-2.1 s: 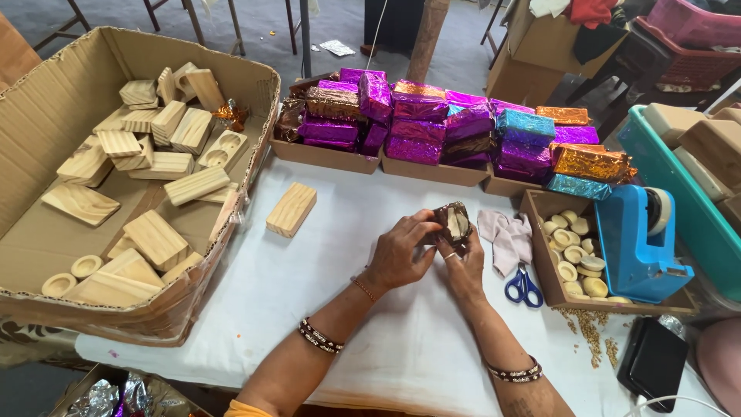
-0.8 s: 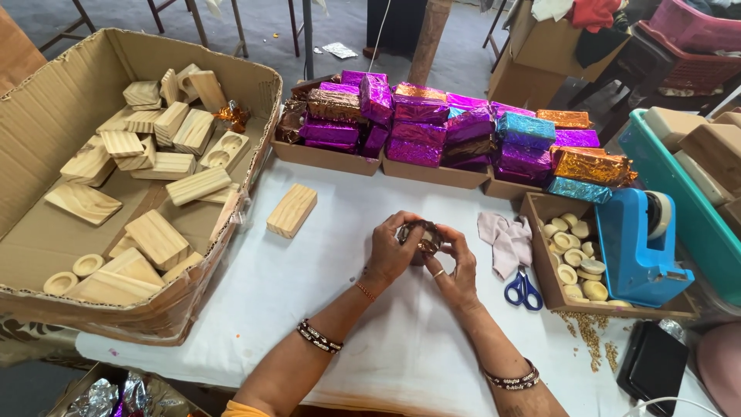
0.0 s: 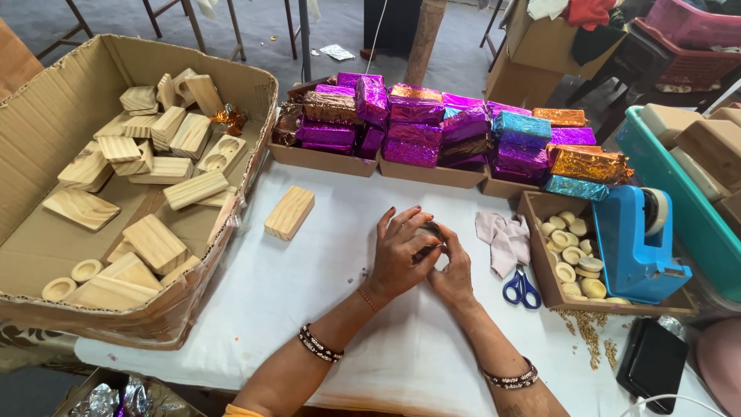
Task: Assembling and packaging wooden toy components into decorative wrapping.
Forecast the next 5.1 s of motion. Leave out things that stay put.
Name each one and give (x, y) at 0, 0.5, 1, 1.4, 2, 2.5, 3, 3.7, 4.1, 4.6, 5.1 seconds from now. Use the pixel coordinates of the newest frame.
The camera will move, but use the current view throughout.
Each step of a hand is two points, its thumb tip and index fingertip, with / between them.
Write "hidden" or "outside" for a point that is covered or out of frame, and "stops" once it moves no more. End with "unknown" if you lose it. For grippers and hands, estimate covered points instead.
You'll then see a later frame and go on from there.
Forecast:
left hand: (438, 249)/(434, 245) (433, 246)/(428, 242) (415, 234)/(405, 210) (429, 238)/(415, 216) (427, 236)/(419, 229) (426, 241)/(421, 236) (429, 243)/(423, 215) (425, 239)/(432, 234) (422, 233)/(426, 233) (430, 235)/(430, 226) (432, 246)/(414, 202)
right hand: (425, 257)/(435, 223) (420, 256)/(433, 226) (423, 251)/(445, 222) (440, 244)/(456, 218) (433, 243)/(442, 226) (443, 239)/(438, 235) (443, 242)/(450, 222) (441, 242)/(439, 236) (434, 241)/(434, 233) stops

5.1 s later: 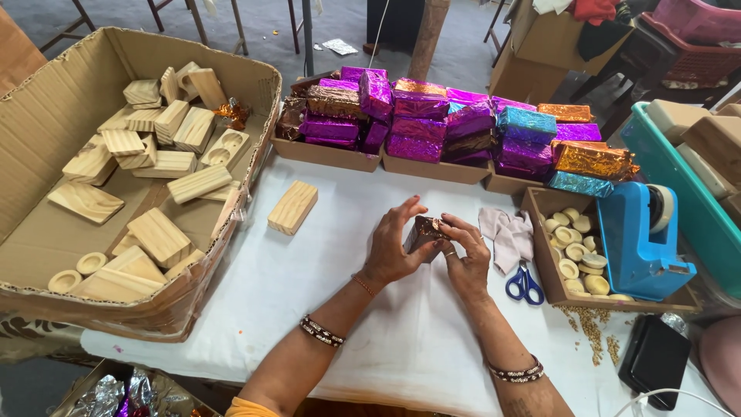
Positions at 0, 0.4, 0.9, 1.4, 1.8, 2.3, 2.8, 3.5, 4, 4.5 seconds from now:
left hand: (435, 243)/(418, 198) (429, 237)/(430, 219) (431, 236)/(431, 226) (431, 237)/(432, 210) (429, 234)/(436, 223) (430, 234)/(435, 225) (431, 236)/(435, 223) (430, 235)/(431, 229) stops
right hand: (438, 240)/(439, 226) (439, 240)/(440, 226) (440, 240)/(440, 227) (439, 239)/(440, 229) (439, 240)/(449, 221) (441, 236)/(440, 221) (440, 237)/(439, 223) (453, 235)/(452, 232) (442, 240)/(438, 225) (462, 235)/(464, 226)

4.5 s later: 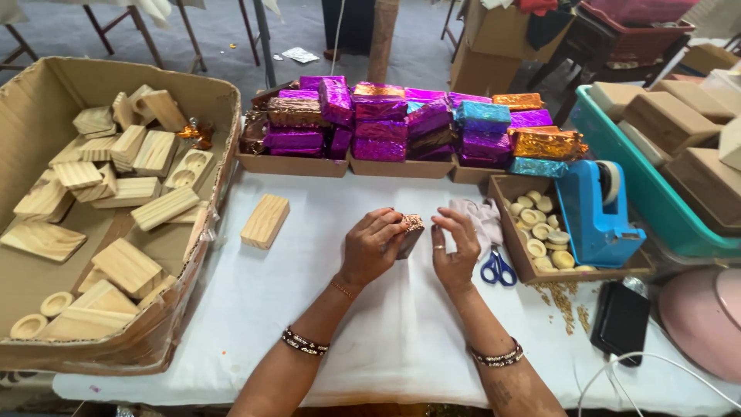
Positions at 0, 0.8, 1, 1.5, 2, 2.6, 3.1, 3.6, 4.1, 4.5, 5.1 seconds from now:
strip of clear tape: hidden hidden hidden hidden hidden (620, 208) (622, 229) (619, 237) stops
right hand: (432, 228)/(433, 218) (635, 212)/(636, 212) (636, 210)/(637, 209) (623, 220)/(623, 225) (615, 223)/(616, 226) (627, 216)/(629, 221) (625, 238)/(631, 236) (618, 239)/(623, 241) (617, 248)/(618, 249) (643, 238)/(622, 248) (623, 239)/(620, 246)

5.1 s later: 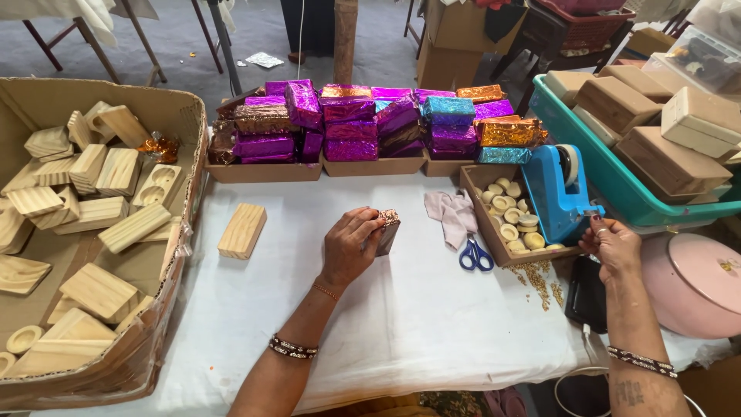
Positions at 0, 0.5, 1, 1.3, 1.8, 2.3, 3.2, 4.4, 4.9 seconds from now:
wooden block in brown foil wrapping: (388, 231) (387, 230) (389, 230) (388, 230) (394, 226) (394, 226) (387, 224) (378, 226) (372, 225)
strip of clear tape: (592, 215) (593, 216) (594, 218) (606, 231) (470, 231) (401, 225) (393, 219) hidden hidden
left hand: (379, 227)/(380, 221) (379, 226)/(380, 222) (380, 227)/(381, 222) (380, 227)/(382, 222) (390, 234)/(389, 230) (393, 236)/(390, 235) (385, 231)/(380, 231) (386, 235)/(368, 205) (381, 234)/(358, 200)
right hand: (595, 215)/(592, 223) (593, 218)/(590, 228) (592, 217)/(591, 225) (603, 230)/(605, 233) (477, 233)/(471, 231) (403, 223)/(408, 231) (398, 221)/(401, 238) (408, 225)/(404, 230) (408, 225)/(405, 231)

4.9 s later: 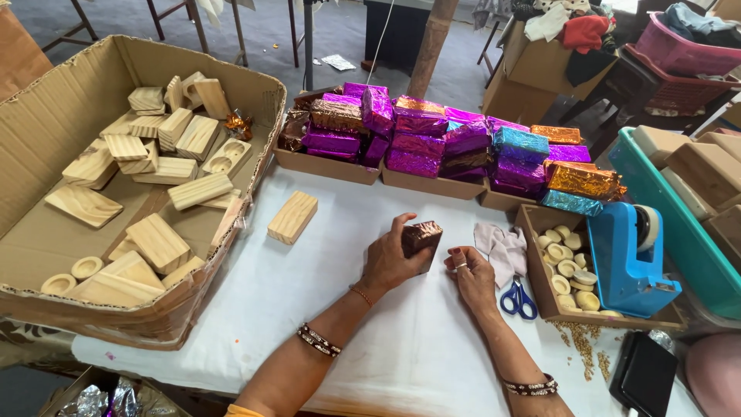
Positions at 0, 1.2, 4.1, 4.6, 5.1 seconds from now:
wooden block in brown foil wrapping: (421, 241) (449, 240) (442, 241) stops
left hand: (429, 252)/(413, 214) (414, 230)/(417, 235) unknown
right hand: (454, 250)/(448, 254) (474, 240)/(463, 239) (465, 237)/(460, 236) (466, 237)/(461, 237) (472, 238)/(463, 234)

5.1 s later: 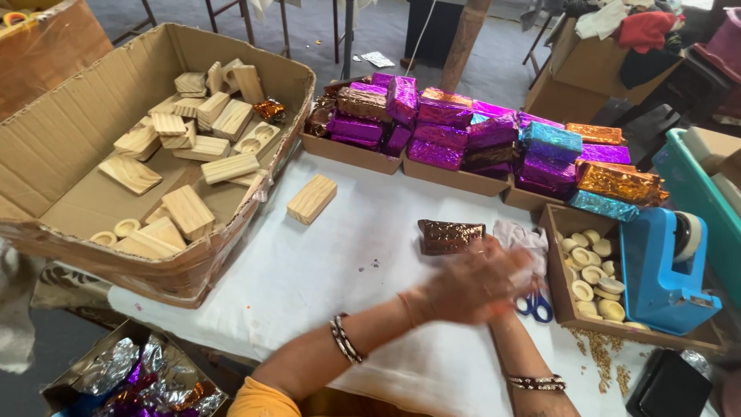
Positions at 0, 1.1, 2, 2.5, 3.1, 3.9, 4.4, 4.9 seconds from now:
wooden block in brown foil wrapping: (452, 237) (451, 240) (514, 202) (638, 150) (605, 148) (601, 134) stops
pale pink cloth: (524, 241) (524, 241) (524, 241) (524, 241) (524, 241) (524, 241) (500, 237) (415, 256)
left hand: (509, 295)/(531, 262) (431, 261)/(431, 220) (434, 260)/(425, 212) (433, 260)/(435, 225) (434, 261)/(436, 234) (434, 262)/(436, 238) (433, 262)/(436, 240) (436, 268)/(439, 235)
right hand: (481, 235)/(474, 231) (473, 240)/(469, 239) (541, 210)/(539, 211) (666, 151)/(673, 159) (633, 145)/(642, 153) (450, 214)/(459, 189) (500, 241)/(499, 227) (404, 248)/(402, 233)

